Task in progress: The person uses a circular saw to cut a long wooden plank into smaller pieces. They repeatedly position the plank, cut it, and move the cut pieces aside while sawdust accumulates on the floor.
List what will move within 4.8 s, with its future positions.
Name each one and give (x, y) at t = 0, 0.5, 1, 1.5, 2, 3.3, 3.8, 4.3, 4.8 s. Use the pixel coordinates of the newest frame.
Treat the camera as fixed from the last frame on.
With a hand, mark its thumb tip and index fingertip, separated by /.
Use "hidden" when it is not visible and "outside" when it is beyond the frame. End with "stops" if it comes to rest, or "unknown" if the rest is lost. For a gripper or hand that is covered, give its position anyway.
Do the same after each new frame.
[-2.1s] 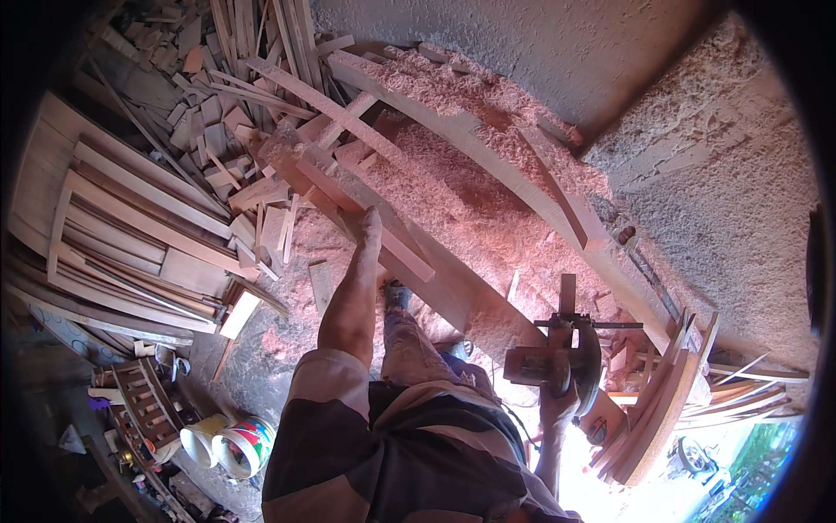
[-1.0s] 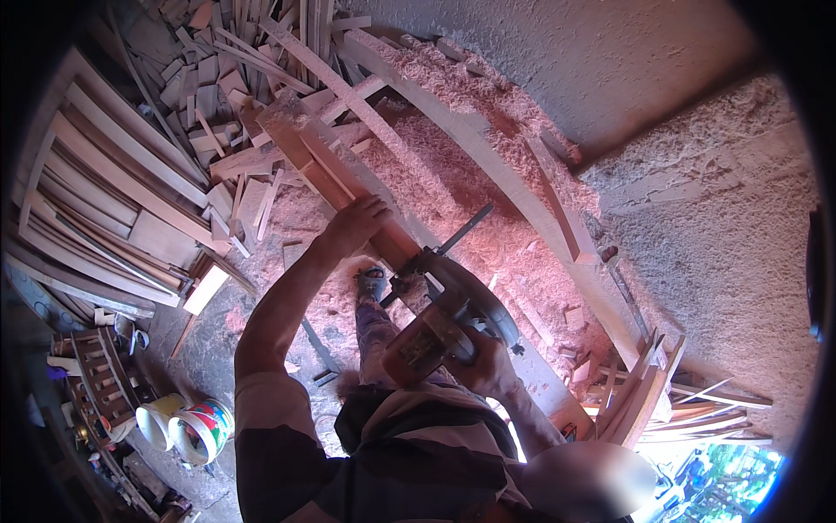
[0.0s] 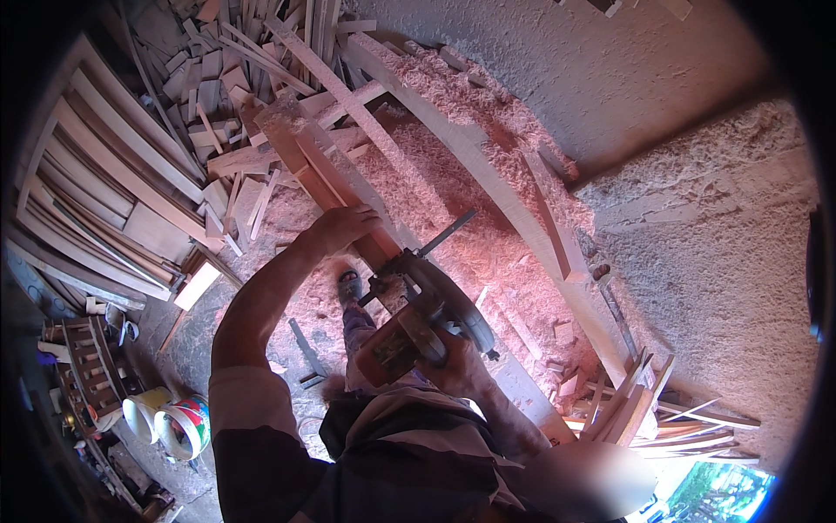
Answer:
circular saw with edge guide: (422, 315) (408, 296) (389, 274) (381, 263) (364, 244) (338, 205) (322, 186) (309, 168) (301, 158)
short reddish wooden board: (345, 207) (342, 201) (340, 203) (337, 203) (327, 197) (301, 180) stops
left hand: (354, 247)/(379, 220) (343, 224)/(365, 202) (334, 202)/(352, 185) (330, 197)/(346, 181) (319, 188)/(337, 170) (272, 249)/(293, 248) (257, 224)/(279, 219) (245, 208)/(266, 200) (240, 198)/(261, 191)
right hand: (421, 364)/(423, 332) (407, 346)/(409, 313) (388, 323)/(391, 293) (381, 309)/(383, 277) (361, 288)/(368, 260) (313, 235)/(321, 209) (298, 213)/(303, 187) (283, 193)/(292, 175) (275, 182)/(284, 164)

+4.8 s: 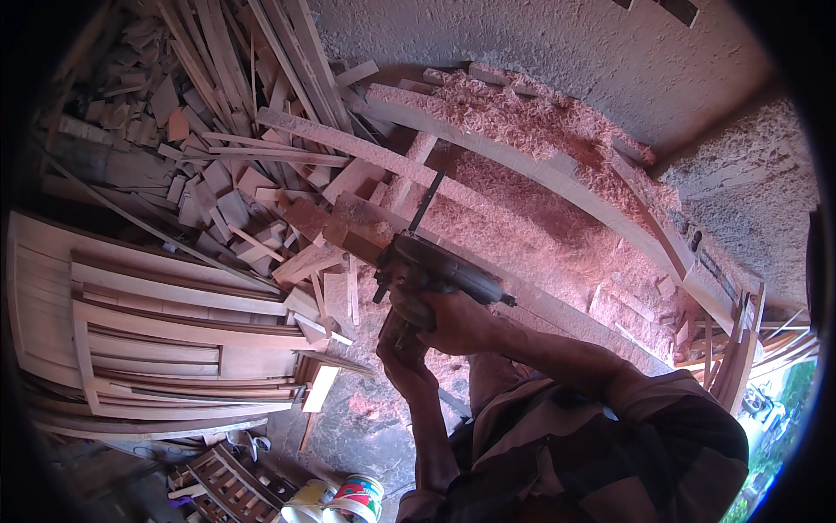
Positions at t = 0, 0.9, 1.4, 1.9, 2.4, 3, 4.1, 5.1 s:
circular saw with edge guide: (423, 281) (347, 248) (526, 252) (664, 376) (664, 379) (669, 385) (672, 391) (655, 377)
short reddish wooden board: (368, 242) (368, 242) (368, 242) (368, 242) (368, 242) (368, 242) (677, 252) (739, 391)
left hand: (377, 347)/(388, 322) (305, 317)/(314, 293) (442, 318)/(443, 286) (609, 406)/(618, 367) (620, 391)/(635, 364) (580, 315)/(581, 282) (744, 302)/(730, 288) (754, 370)/(745, 369)
right hand: (423, 331)/(416, 302) (347, 293)/(332, 262) (525, 323)/(524, 285) (654, 409)/(666, 387) (648, 402)/(662, 386) (644, 399)/(655, 385) (653, 396)/(666, 382) (633, 388)/(649, 370)

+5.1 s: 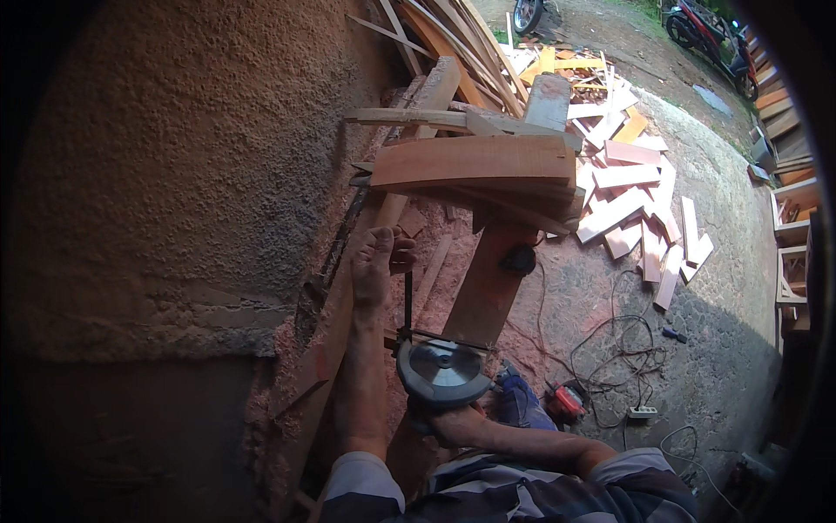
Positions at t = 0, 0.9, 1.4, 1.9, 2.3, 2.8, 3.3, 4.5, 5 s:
circular saw with edge guide: (440, 377) (446, 367) (441, 370) (438, 372) (439, 373) (444, 363) (441, 374) (419, 505) (410, 511)
short reddish wooden board: (303, 383) (315, 379) (339, 463) (391, 485) (387, 490) (392, 493) (383, 506) (385, 515) (381, 516)
left hand: (384, 229)/(396, 234) (311, 375)/(318, 371) (366, 474)/(361, 482) (415, 478)/(402, 503) (397, 482)/(393, 493) (406, 479)/(397, 495) (382, 495)/(385, 512) (407, 500)/(378, 502) (412, 501)/(379, 500)
right hand: (439, 428)/(420, 408) (457, 406)/(439, 380) (451, 412)/(438, 384) (452, 409)/(439, 382) (449, 406)/(436, 377) (464, 389)/(443, 367) (463, 396)/(438, 378) (445, 503)/(421, 500) (436, 517)/(418, 507)

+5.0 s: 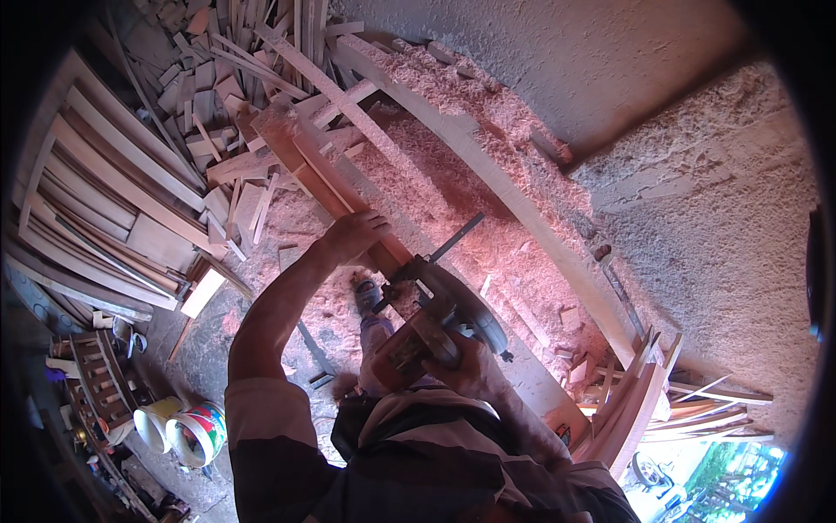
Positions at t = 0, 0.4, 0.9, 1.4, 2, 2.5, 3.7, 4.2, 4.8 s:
circular saw with edge guide: (431, 323) (434, 321) (430, 306) (417, 290) (393, 262) (377, 244) (369, 235) (368, 234) (350, 215)
short reddish wooden board: (347, 209) (363, 206) (376, 193) (363, 175) (328, 152) (313, 141) (309, 133) (306, 132) (296, 120)
left hand: (372, 268)/(388, 228) (369, 267)/(390, 229) (357, 257)/(384, 224) (345, 242)/(369, 199) (338, 213)/(361, 193) (329, 208)/(350, 177) (320, 202)/(333, 173) (323, 207)/(339, 171) (317, 180)/(334, 163)
right hand: (428, 365)/(432, 333) (434, 366)/(432, 334) (427, 355)/(417, 309) (416, 341)/(405, 297) (395, 314)/(387, 273) (376, 294)/(378, 257) (368, 281)/(370, 239) (366, 280)/(369, 242) (346, 257)/(349, 225)

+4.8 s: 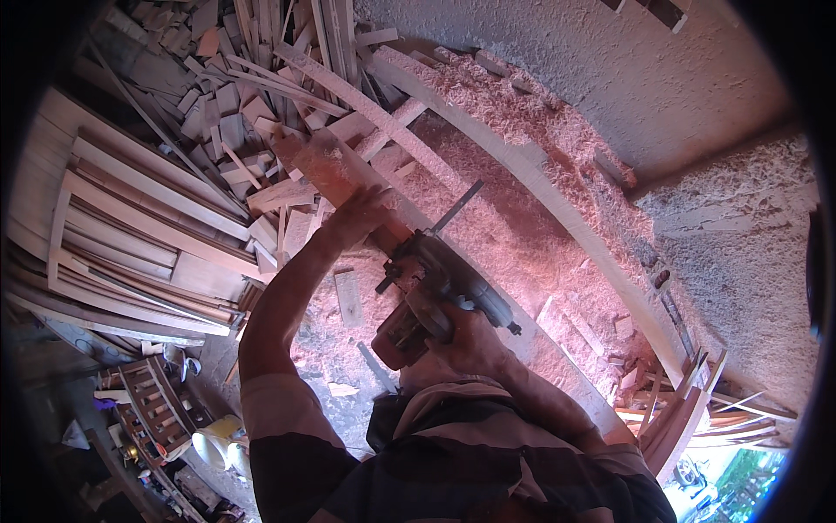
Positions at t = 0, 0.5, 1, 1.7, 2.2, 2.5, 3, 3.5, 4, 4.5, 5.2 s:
circular saw with edge guide: (431, 294) (406, 269) (395, 255) (370, 227) (358, 214) (352, 209) (334, 194) (313, 146) (591, 328) (594, 402) (584, 402)
left hand: (377, 228)/(394, 209) (360, 229)/(380, 186) (334, 304)/(358, 303) (318, 278)/(336, 266) (303, 264)/(320, 249) (298, 258)/(317, 244) (283, 242)/(301, 230) (248, 213)/(262, 186) (532, 361)/(523, 312) (541, 411)/(544, 379) (400, 268)/(385, 265)
right hand: (431, 341)/(431, 304) (404, 318)/(405, 285) (380, 295)/(383, 263) (355, 269)/(361, 237) (343, 251)/(345, 224) (335, 243)/(340, 222) (316, 223)/(320, 204) (301, 192)/(299, 155) (577, 370)/(594, 344) (570, 417)/(589, 403) (554, 413)/(575, 402)

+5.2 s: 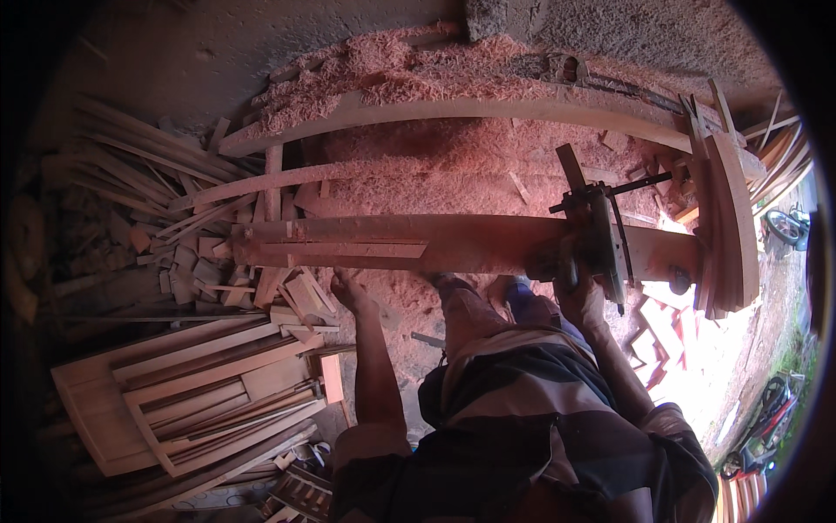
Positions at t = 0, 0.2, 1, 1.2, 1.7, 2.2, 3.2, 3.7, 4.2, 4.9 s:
circular saw with edge guide: (584, 246) (578, 242) (585, 244) (584, 243) (585, 243) (588, 240) (586, 245) (552, 247) (458, 289) (450, 282)
short reddish wooden board: (342, 251) (337, 257) (392, 242) (390, 249) (384, 244) (369, 230) (354, 245) (343, 244) stops
left hand: (338, 268)/(337, 273) (328, 231)/(311, 247) (421, 259)/(372, 238) (402, 275)/(375, 236) (373, 254)/(378, 259) (356, 220)/(335, 246) (343, 229)/(322, 249) (346, 253)/(304, 247) (384, 268)/(359, 230) (385, 268)/(365, 233)
right hand: (559, 279)/(574, 252) (554, 277)/(570, 249) (556, 280)/(574, 252) (557, 279)/(577, 249) (558, 277)/(573, 247) (560, 275)/(573, 242) (566, 280)/(580, 251) (569, 290)/(566, 260) (497, 323)/(472, 290) (475, 321)/(452, 286)

